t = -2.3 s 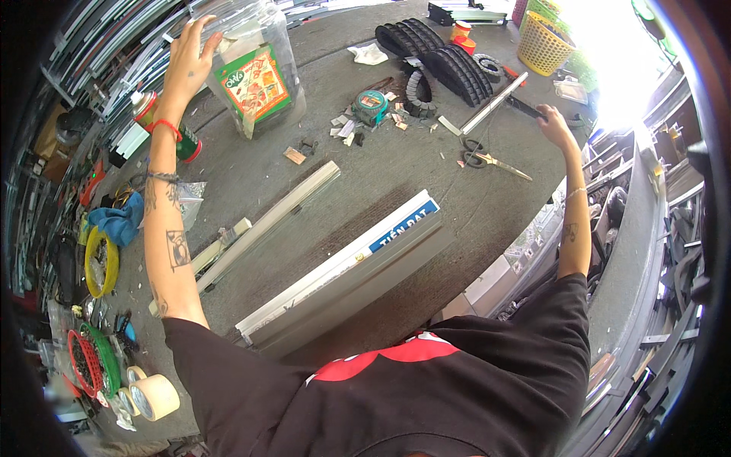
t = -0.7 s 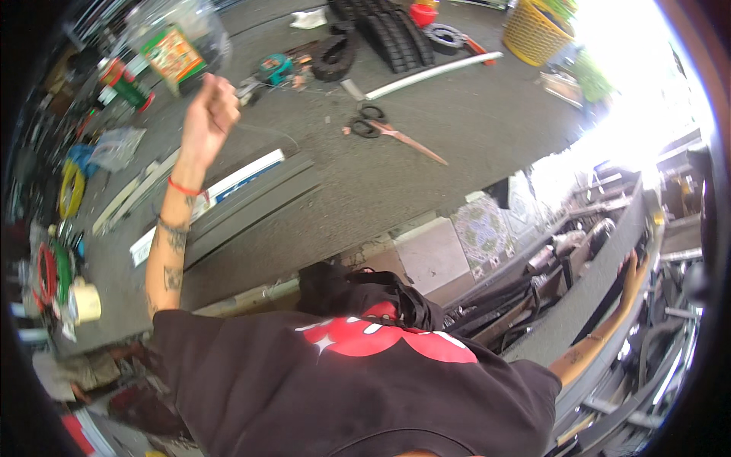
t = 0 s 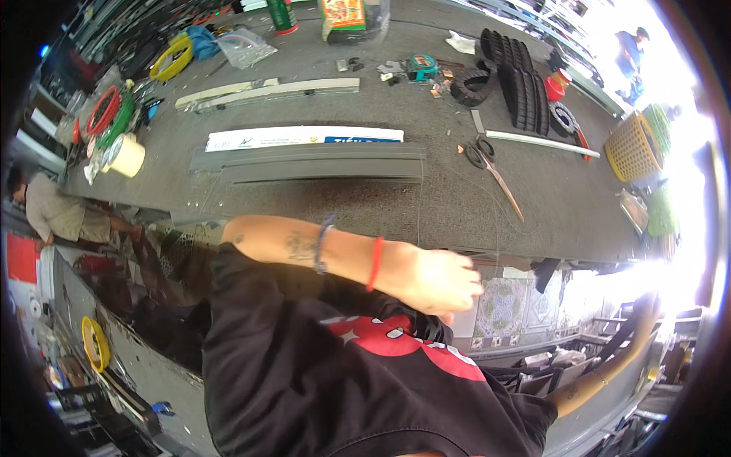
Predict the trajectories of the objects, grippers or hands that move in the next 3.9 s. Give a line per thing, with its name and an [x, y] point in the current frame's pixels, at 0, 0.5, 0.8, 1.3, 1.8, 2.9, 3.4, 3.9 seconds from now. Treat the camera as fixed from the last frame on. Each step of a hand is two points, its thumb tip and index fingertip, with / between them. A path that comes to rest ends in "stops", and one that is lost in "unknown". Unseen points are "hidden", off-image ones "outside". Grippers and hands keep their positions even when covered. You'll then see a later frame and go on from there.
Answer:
black plastic cable chain: [623, 331] [482, 21] [428, 22] [410, 38] stops
left hand: [454, 314]/[467, 292] [299, 191]/[297, 128] [261, 186]/[241, 134] [188, 159]/[199, 152] [196, 157]/[211, 148] [199, 151]/[214, 142] [217, 205]/[212, 206] [333, 245]/[330, 249]
right hand: [649, 298]/[659, 292] [496, 44]/[485, 10] [403, 54]/[380, 37] [450, 127]/[455, 98] [426, 137]/[433, 114] [371, 180]/[354, 150] [432, 203]/[440, 182] [412, 180]/[424, 173]

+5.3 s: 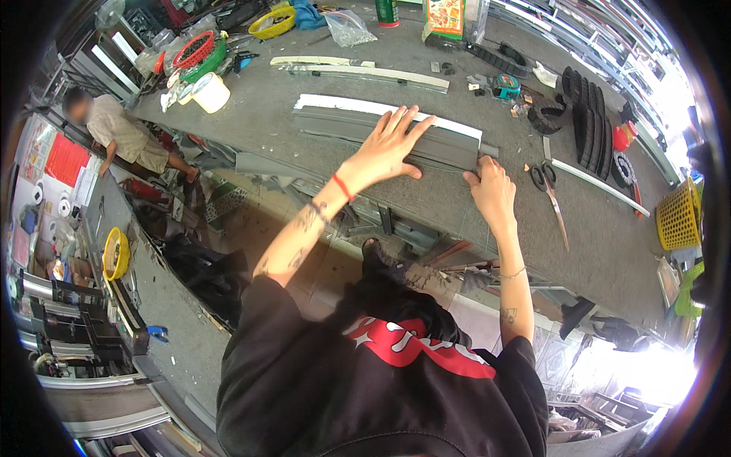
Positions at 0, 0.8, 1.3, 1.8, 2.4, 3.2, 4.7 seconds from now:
bundle of white and grey aluminium profiles: [388, 129] [389, 130] [392, 148] [404, 151] [412, 167] [362, 137] [242, 8]
left hand: [419, 174]/[433, 118] [407, 167]/[434, 116] [401, 181]/[434, 129] [388, 171]/[441, 127] [384, 187]/[456, 171] [390, 173]/[461, 170] [329, 87]/[356, 26]
right hand: [468, 175]/[480, 165] [485, 189]/[481, 186] [517, 192]/[511, 186] [451, 225]/[443, 216] [450, 250]/[444, 237] [471, 286]/[464, 285] [399, 109]/[393, 113]

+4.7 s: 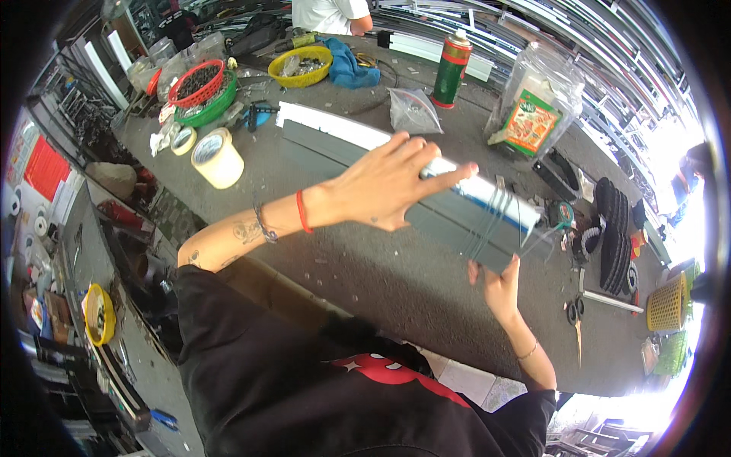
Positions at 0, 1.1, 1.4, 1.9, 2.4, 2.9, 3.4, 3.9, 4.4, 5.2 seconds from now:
bundle of white and grey aluminium profiles: [411, 183] [401, 101] [392, 91] stops
long beige aluminium rail: [517, 293] [517, 293] [517, 293] [409, 167] [435, 192] [431, 194] [435, 206] [502, 255] [530, 265] [499, 263]
left hand: [402, 217]/[475, 166] [404, 109]/[425, 90] [407, 114]/[410, 107] [413, 104]/[420, 80] [371, 207]/[380, 190] [373, 204]/[381, 179] [390, 217]/[376, 213] [437, 273]/[446, 244] [472, 283]/[474, 257] [487, 282]/[482, 255]
right hand: [481, 262]/[475, 268] [443, 150]/[447, 145] [441, 141]/[445, 135] [460, 210]/[466, 188] [508, 251]/[512, 233] [512, 250]/[517, 231] [474, 265]/[484, 240] [602, 312]/[615, 299] stops

